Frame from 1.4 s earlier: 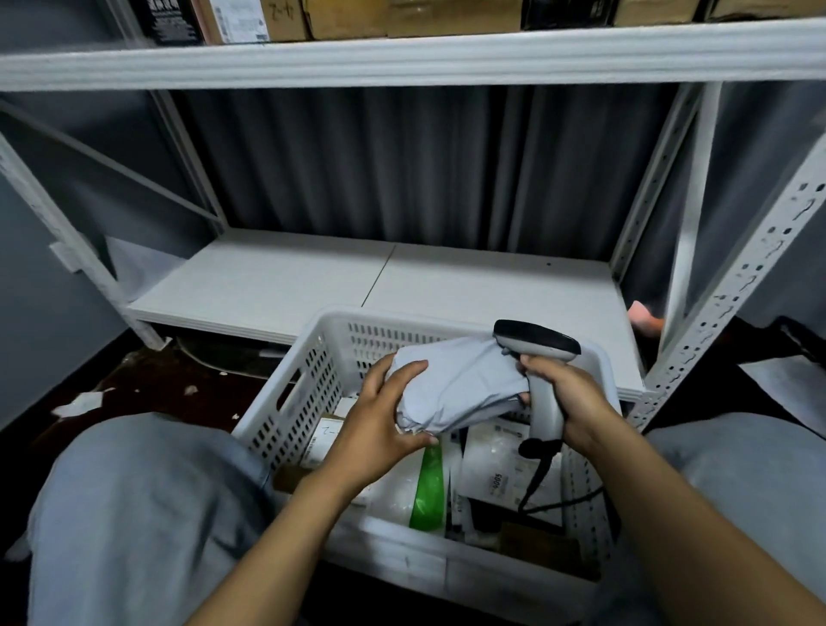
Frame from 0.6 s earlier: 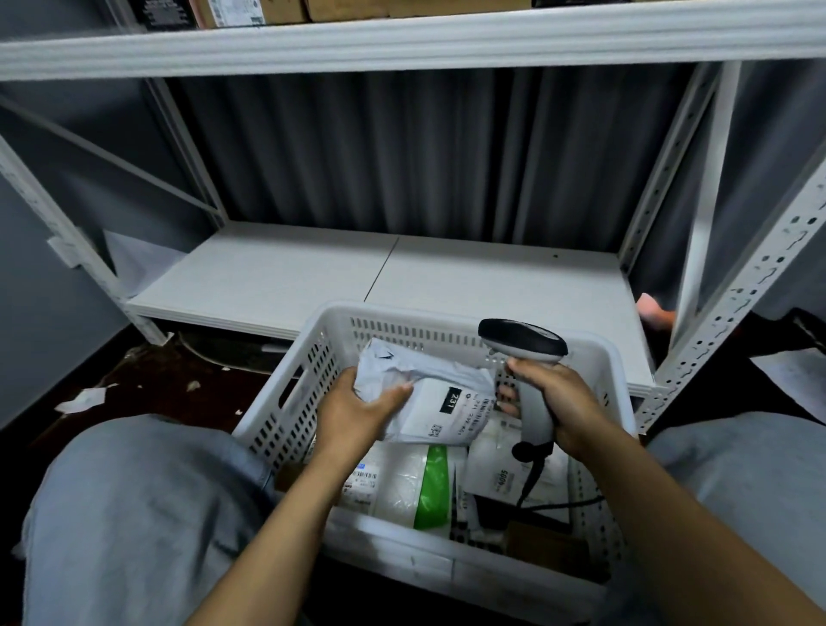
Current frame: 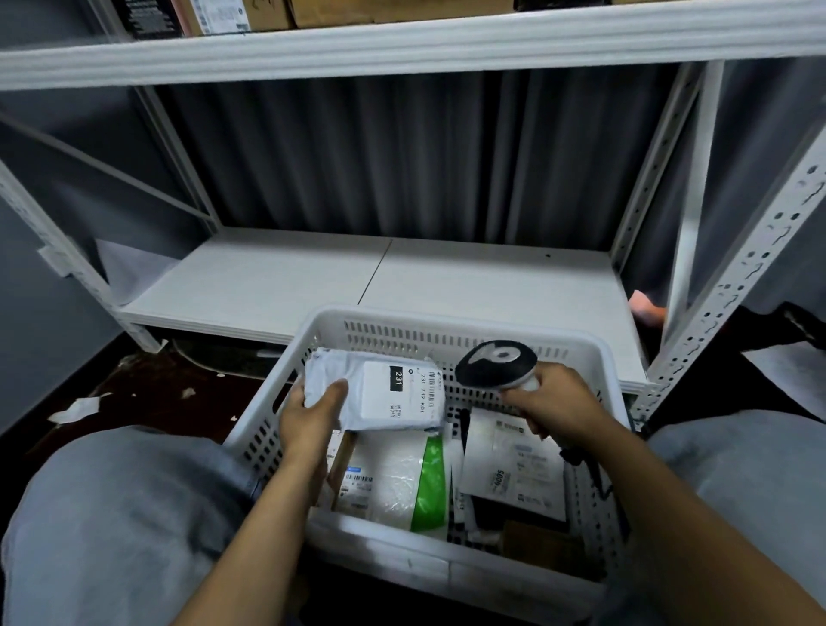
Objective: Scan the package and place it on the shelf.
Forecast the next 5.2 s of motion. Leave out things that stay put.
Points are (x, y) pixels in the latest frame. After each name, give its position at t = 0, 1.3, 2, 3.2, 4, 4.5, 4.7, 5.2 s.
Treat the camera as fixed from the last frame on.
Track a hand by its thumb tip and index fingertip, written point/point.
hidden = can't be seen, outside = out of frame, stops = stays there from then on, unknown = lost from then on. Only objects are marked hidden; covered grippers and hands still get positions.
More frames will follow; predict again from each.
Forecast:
handheld barcode scanner: (508, 377) (511, 333) outside outside (347, 153) (408, 367) (412, 393) (406, 416)
grey plastic mailer parcel: (377, 392) (360, 370) (91, 25) outside (81, 17) stops
small yellow-brown taped box: (291, 482) (291, 482) (291, 482) (291, 482) (291, 482) (291, 482) (310, 486) (318, 487)
left hand: (343, 379)/(335, 374) (317, 342)/(309, 347) outside (112, 35)/outside (262, 212)/(246, 173) (319, 439)/(309, 413) (309, 477)/(299, 450) (325, 492)/(308, 465)
right hand: (502, 395)/(511, 397) (490, 345)/(492, 355) outside (172, 4)/(178, 10) (334, 174)/(341, 169) (404, 383)/(410, 375) (411, 411)/(420, 408) (405, 433)/(415, 434)

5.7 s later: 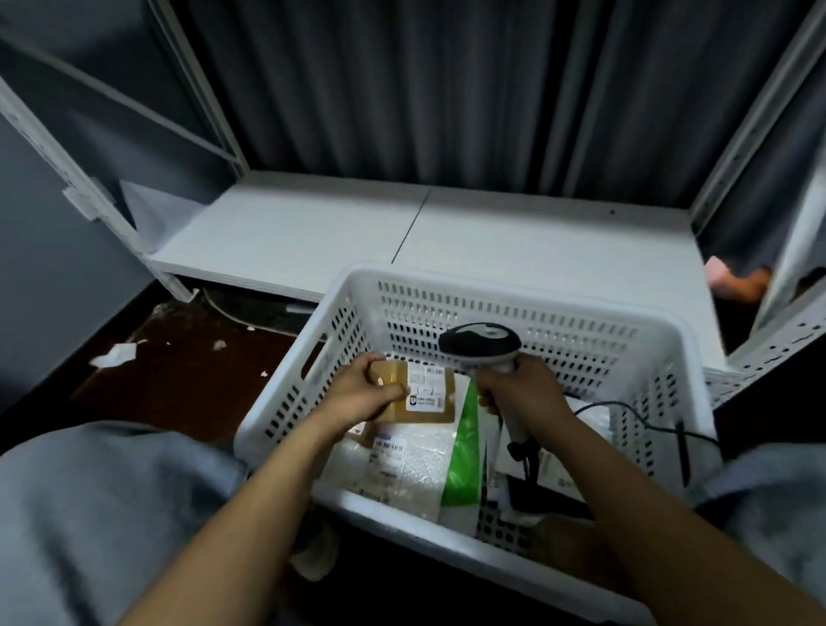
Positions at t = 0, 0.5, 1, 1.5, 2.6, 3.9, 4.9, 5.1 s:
handheld barcode scanner: (490, 361) (536, 382) (545, 382) (537, 376) (534, 371) outside outside outside
small yellow-brown taped box: (412, 391) (396, 377) (443, 404) (434, 392) (387, 363) outside outside outside
left hand: (406, 389)/(392, 361) (384, 393)/(357, 346) (432, 448)/(385, 351) (415, 435)/(388, 361) (386, 405)/(341, 350) outside outside outside
right hand: (474, 373)/(477, 376) (516, 392)/(522, 400) (514, 382)/(505, 382) (511, 387)/(510, 387) (519, 387)/(524, 398) outside outside outside

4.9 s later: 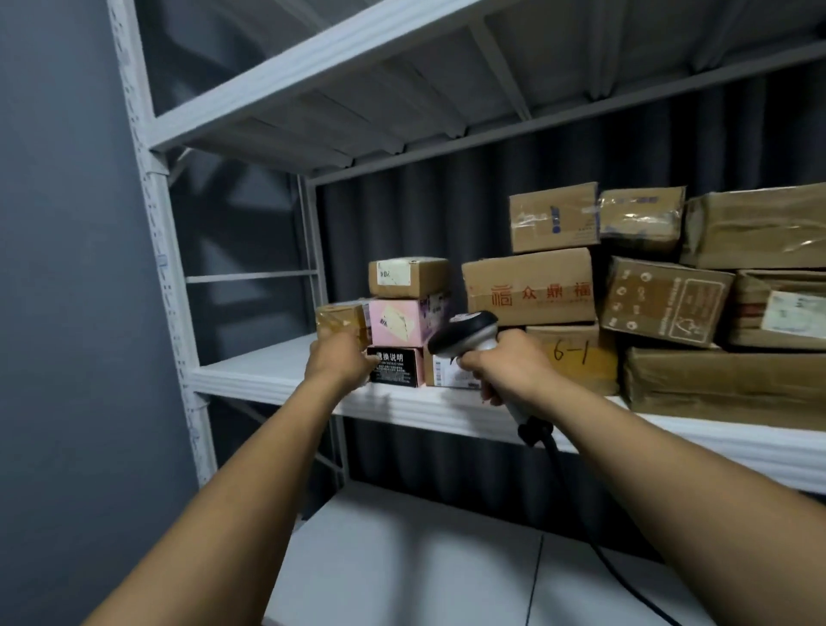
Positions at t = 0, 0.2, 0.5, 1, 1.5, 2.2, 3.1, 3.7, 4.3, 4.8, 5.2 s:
handheld barcode scanner: (475, 347) (533, 391) outside outside outside outside outside outside outside outside outside
left hand: (377, 357)/(357, 332) (418, 405)/(400, 368) outside/(495, 575) outside outside outside outside outside outside outside outside
right hand: (462, 361)/(471, 368) (522, 411)/(528, 420) outside outside outside outside outside outside outside outside outside

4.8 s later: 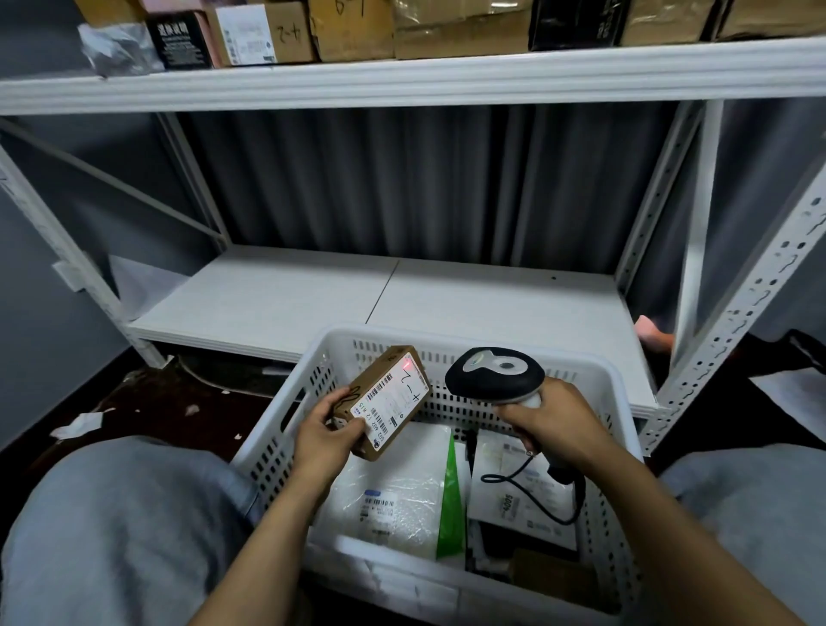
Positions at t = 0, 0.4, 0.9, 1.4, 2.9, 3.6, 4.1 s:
handheld barcode scanner: (506, 390) (506, 379) (436, 272) (218, 54) outside (381, 27) (550, 343)
slim brown box with white label marked 4-2: (383, 400) (386, 394) (340, 297) (68, 69) outside outside hidden
left hand: (362, 424)/(352, 387) (359, 408)/(353, 381) (299, 285)/(311, 271) (136, 126)/(100, 108) outside (262, 89)/(239, 31) (433, 368)/(428, 330)
right hand: (498, 406)/(509, 413) (496, 398)/(493, 392) (409, 273)/(413, 270) (183, 65)/(201, 66) outside (369, 55)/(382, 70) (545, 367)/(556, 364)

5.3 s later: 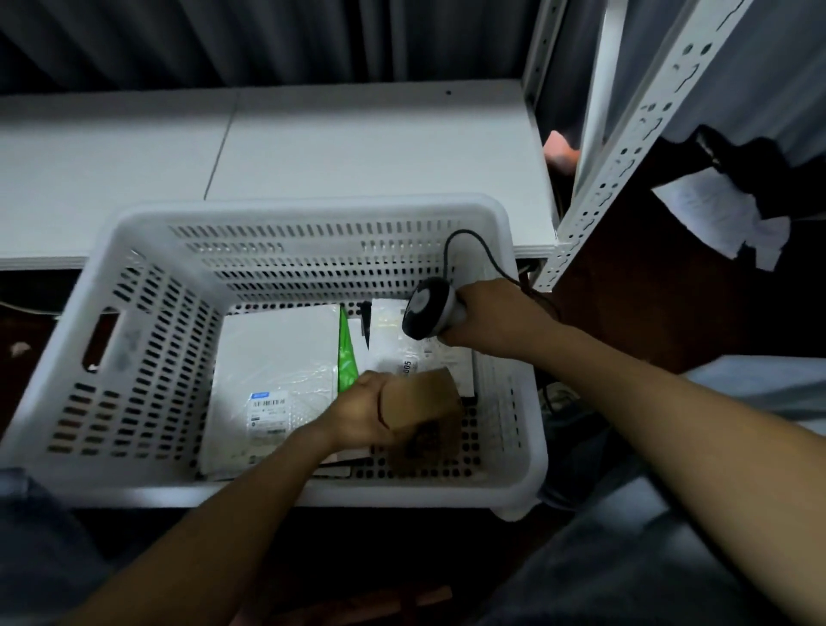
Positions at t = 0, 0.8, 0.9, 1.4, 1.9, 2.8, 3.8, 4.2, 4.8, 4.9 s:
handheld barcode scanner: (436, 311) (433, 227) (419, 236) (399, 233) (354, 249) (346, 266) (411, 181) outside hidden hidden
brown box with printed fern logo: (421, 416) (256, 338) (210, 360) (200, 343) (204, 330) (192, 311) (210, 238) hidden hidden hidden
left hand: (400, 439)/(399, 378) (202, 273)/(217, 260) (203, 261)/(216, 248) (263, 268)/(215, 234) (318, 302)/(227, 267) (211, 278)/(181, 230) (173, 178)/(183, 176) outside unknown
right hand: (440, 332)/(467, 331) (395, 236)/(387, 240) (376, 237)/(380, 251) (367, 228)/(362, 245) (314, 260)/(302, 255) (342, 301)/(347, 281) (374, 210)/(373, 202) outside unknown

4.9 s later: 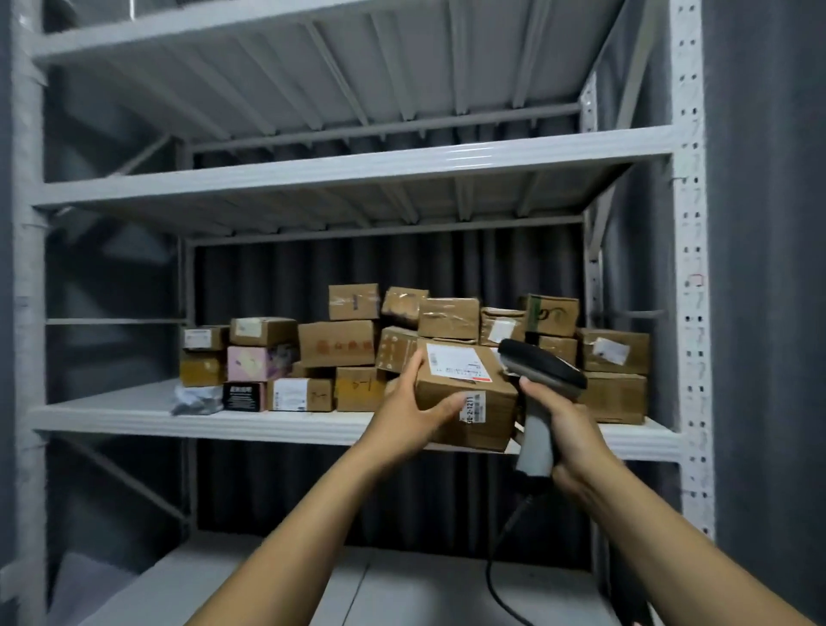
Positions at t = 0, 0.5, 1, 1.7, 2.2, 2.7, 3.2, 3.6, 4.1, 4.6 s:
handheld barcode scanner: (539, 394) (511, 325) (538, 278) (538, 296) (545, 315) (514, 516) outside outside outside outside
brown box with printed fern logo: (466, 394) (435, 326) (454, 269) (467, 282) (459, 284) (459, 284) hidden hidden hidden hidden
left hand: (469, 394)/(431, 343) (428, 351)/(409, 299) (451, 281)/(434, 248) (455, 289)/(447, 262) (443, 308)/(433, 278) (430, 512)/(421, 475) outside outside outside outside
right hand: (515, 382)/(511, 380) (488, 318)/(486, 321) (519, 274)/(520, 286) (521, 298)/(525, 307) (532, 325)/(536, 332) (509, 536)/(521, 548) outside outside outside outside

